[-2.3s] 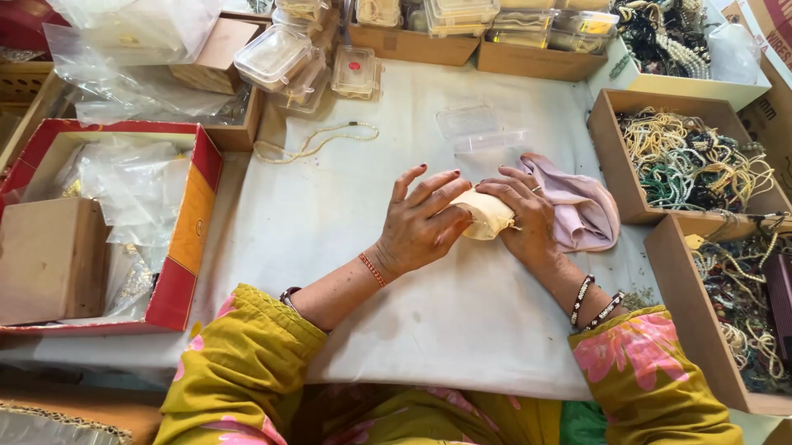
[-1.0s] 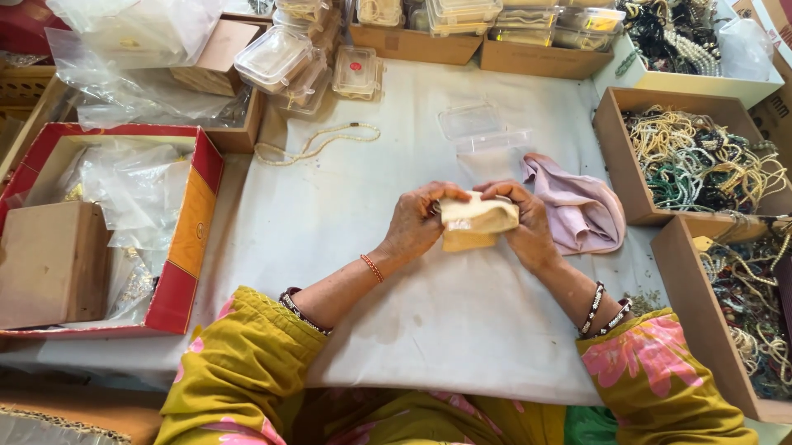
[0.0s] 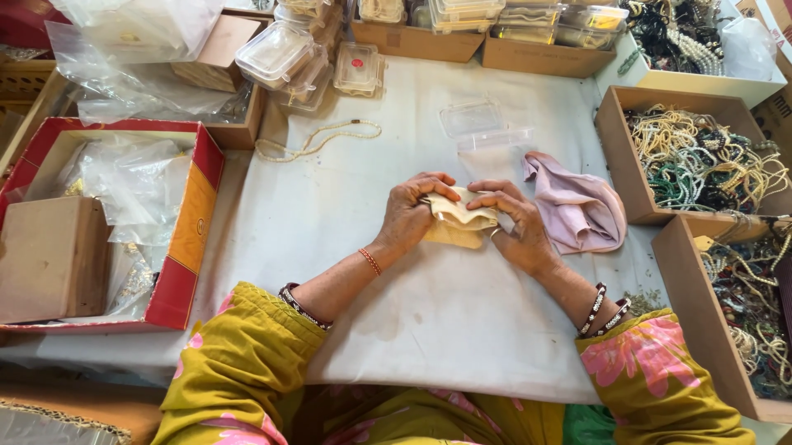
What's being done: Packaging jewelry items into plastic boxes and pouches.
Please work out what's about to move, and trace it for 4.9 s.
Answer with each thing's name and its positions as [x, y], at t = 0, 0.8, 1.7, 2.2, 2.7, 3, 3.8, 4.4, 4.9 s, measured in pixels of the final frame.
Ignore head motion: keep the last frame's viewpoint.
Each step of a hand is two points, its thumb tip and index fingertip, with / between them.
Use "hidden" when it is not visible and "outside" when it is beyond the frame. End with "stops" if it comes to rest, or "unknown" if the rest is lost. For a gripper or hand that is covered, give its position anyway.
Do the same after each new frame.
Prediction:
cream fabric pouch: [458, 219] [462, 188] [479, 188] [563, 138] [558, 139] [557, 142] [491, 187] [469, 217] [471, 217]
clear hinged plastic box: [490, 141] [490, 141] [490, 141] [490, 141] [493, 137] [485, 171] [472, 209] stops
left hand: [440, 208]/[458, 198] [464, 199]/[454, 170] [448, 183]/[455, 169] [448, 197]/[454, 183] [471, 156]/[473, 116] [464, 207]/[451, 198] [443, 216]/[432, 161] [442, 241]/[454, 172] [439, 233]/[447, 155]
right hand: [485, 227]/[470, 206] [480, 203]/[483, 186] [484, 200]/[490, 181] [563, 150]/[562, 144] [561, 150]/[561, 147] [559, 154]/[558, 151] [505, 197]/[516, 179] [490, 209]/[485, 199] [492, 206]/[489, 194]

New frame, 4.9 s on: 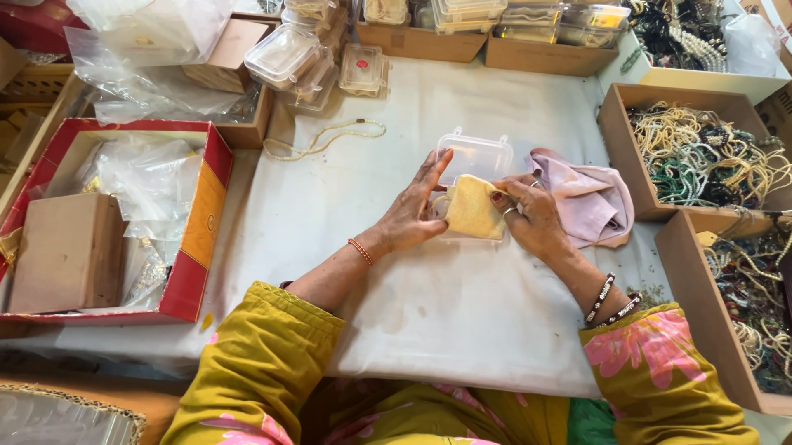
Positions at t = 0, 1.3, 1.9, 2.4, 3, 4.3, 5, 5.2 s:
left hand: [442, 223]/[449, 146] [454, 212]/[463, 176] [448, 214]/[454, 200] [447, 210]/[443, 194] [460, 216]/[452, 211] [447, 208]/[466, 191] [447, 209]/[447, 197] [448, 207]/[445, 197]
right hand: [495, 197]/[492, 185] [488, 207]/[482, 197] [483, 205]/[489, 198] [481, 203]/[490, 204] [484, 200]/[493, 201] [491, 199]/[490, 193] [503, 197]/[520, 207] [497, 207]/[514, 209]

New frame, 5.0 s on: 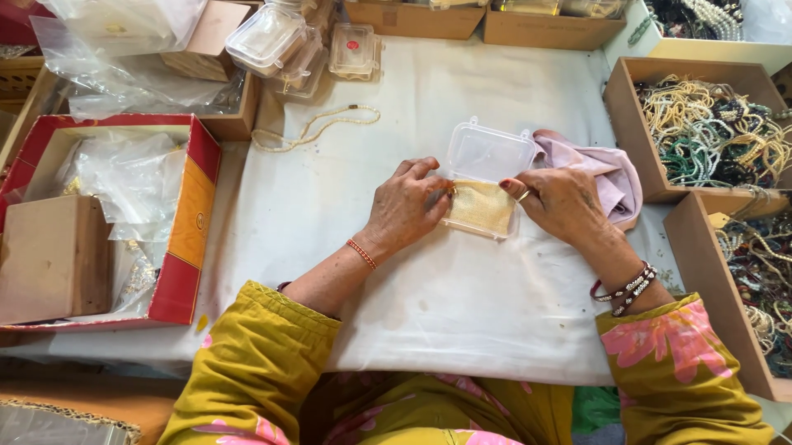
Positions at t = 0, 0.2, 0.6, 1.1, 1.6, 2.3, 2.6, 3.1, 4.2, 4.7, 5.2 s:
cream fabric pouch: [479, 208] [477, 210] [466, 213] [464, 204] [467, 206] [467, 204] [466, 204] [468, 205] [474, 212] [468, 194] [470, 190]
clear hinged plastic box: [483, 192] [483, 192] [478, 198] [469, 188] [472, 189] [470, 189] [469, 188] [471, 192] [472, 208] [463, 190] [470, 189]
left hand: [445, 199]/[445, 186] [446, 197]/[443, 187] [442, 194]/[442, 190] [444, 191]/[431, 198] [446, 195]/[444, 185] [443, 195]/[440, 181] [442, 195]/[425, 132] [431, 156]/[440, 149] [461, 237]/[467, 191] [461, 190]/[449, 158] [467, 208]/[460, 178]
right hand: [504, 186]/[522, 195] [497, 196]/[515, 198] [474, 223]/[501, 223] [485, 214]/[486, 194] [488, 221]/[485, 197] [491, 217]/[488, 189] [494, 212]/[490, 189] [519, 163]/[527, 124] [495, 191]/[489, 191] [477, 214]/[477, 171] [482, 208]/[482, 167]

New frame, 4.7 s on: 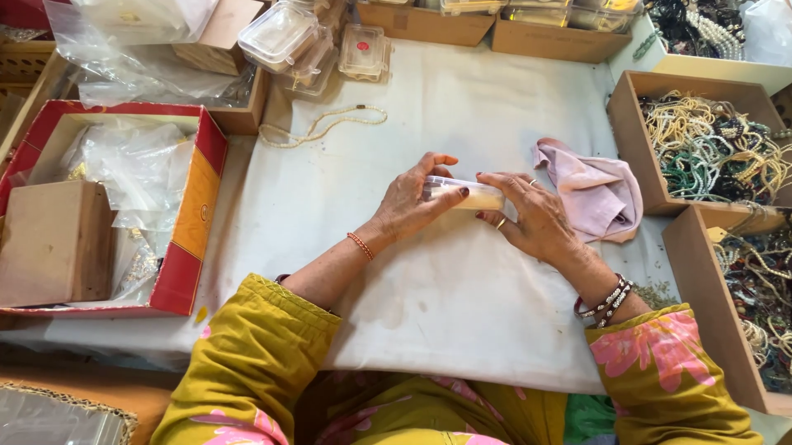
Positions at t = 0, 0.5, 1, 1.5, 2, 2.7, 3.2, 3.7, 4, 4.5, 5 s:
cream fabric pouch: [470, 198] [472, 195] [478, 195] [483, 193] [472, 195] [441, 154] [455, 161] [452, 163] [433, 151] hidden hidden
clear hinged plastic box: [465, 194] [473, 193] [476, 192] [476, 190] [471, 192] [440, 154] [452, 163] [447, 167] [432, 154] [366, 36] [357, 37]
pink cloth: [595, 192] [595, 192] [595, 192] [595, 192] [595, 192] [600, 187] [513, 183] [520, 196] [521, 198] [530, 202] [525, 195]
left hand: [464, 194]/[453, 163] [469, 211]/[463, 182] [469, 203]/[479, 172] [467, 204]/[483, 178] [457, 180]/[448, 135] [429, 169]/[414, 128] [443, 184]/[434, 135] [443, 179]/[435, 140] [425, 160]/[411, 125] [358, 40]/[320, 36] [381, 110]/[369, 77]
right hand: [479, 218]/[481, 176] [483, 212]/[485, 173] [484, 209]/[485, 168] [485, 207]/[486, 168] [482, 208]/[486, 173] [534, 178]/[545, 142] [533, 185]/[522, 172] [528, 186]/[527, 177] [524, 186]/[525, 176] [519, 187]/[522, 180] [518, 186]/[518, 178]

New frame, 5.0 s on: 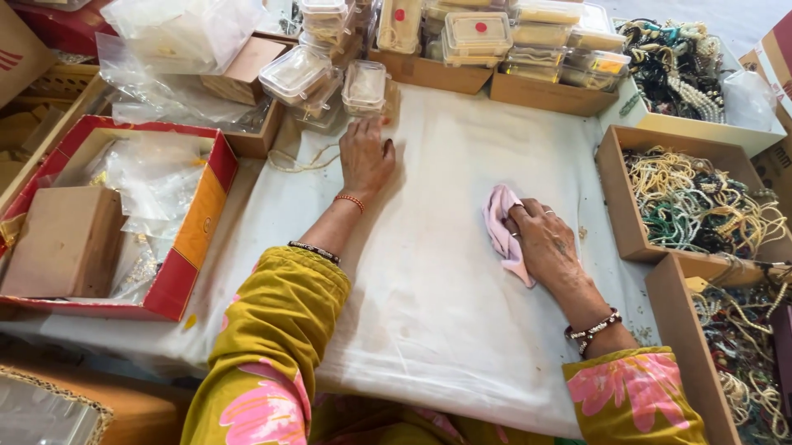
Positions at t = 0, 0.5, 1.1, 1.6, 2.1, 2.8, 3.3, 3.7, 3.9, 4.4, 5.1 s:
pink cloth: [505, 230] [507, 230] [521, 239] [529, 269] [515, 251] [546, 230] [541, 241] stops
cream bead necklace: [312, 161] [312, 160] [337, 181] [396, 228] [385, 223] [453, 233] [461, 238] [475, 230] [471, 236] [463, 239] [450, 243]
left hand: [388, 144]/[379, 114] [398, 156]/[392, 144] [382, 160]/[390, 154] [462, 249]/[471, 231] [451, 236]/[447, 225] [434, 215]/[433, 209] [441, 217]/[452, 210] [427, 200]/[436, 193] [443, 200]/[438, 202] [475, 247]/[478, 234] [474, 230]/[469, 240]
right hand: [510, 223]/[512, 215] [514, 223]/[517, 215] [511, 223]/[515, 216] [473, 245]/[474, 214] [479, 247]/[479, 234] [517, 215]/[526, 188] [500, 235]/[498, 226] [556, 201]/[560, 198] [544, 204]/[542, 201] [490, 232]/[493, 227] [501, 222]/[499, 218]

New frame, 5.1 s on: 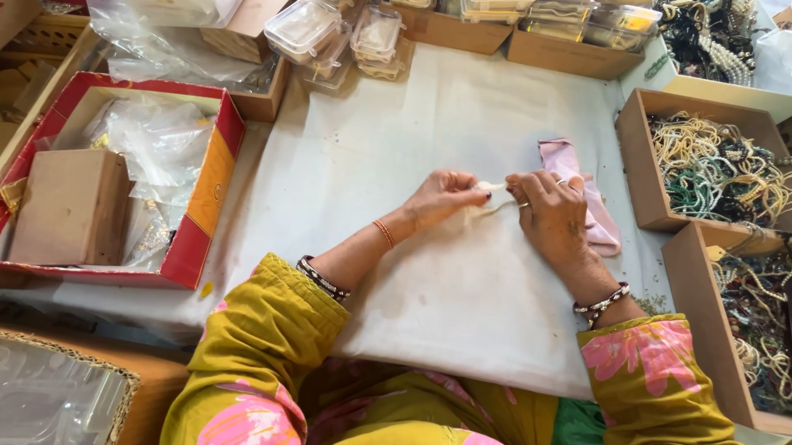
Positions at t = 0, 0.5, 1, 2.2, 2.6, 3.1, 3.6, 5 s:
pink cloth: [579, 195] [579, 195] [579, 195] [579, 195] [579, 195] [579, 195] [548, 176] [495, 180]
cream bead necklace: [493, 195] [469, 179] [488, 198] [494, 206] [496, 222] [513, 218] [474, 173] [510, 186]
left hand: [486, 196]/[480, 206] [452, 163]/[465, 160] [490, 212]/[482, 216] [480, 202]/[469, 205] [489, 231]/[500, 211] [486, 249]/[500, 219] [437, 175]/[443, 169] [449, 199]/[457, 197]
right hand: [514, 187]/[513, 183] [500, 202]/[496, 193] [510, 190]/[509, 188] [526, 180]/[524, 171] [504, 194]/[496, 175] [547, 170]/[542, 153] [524, 206]/[531, 177] [498, 202]/[493, 182]

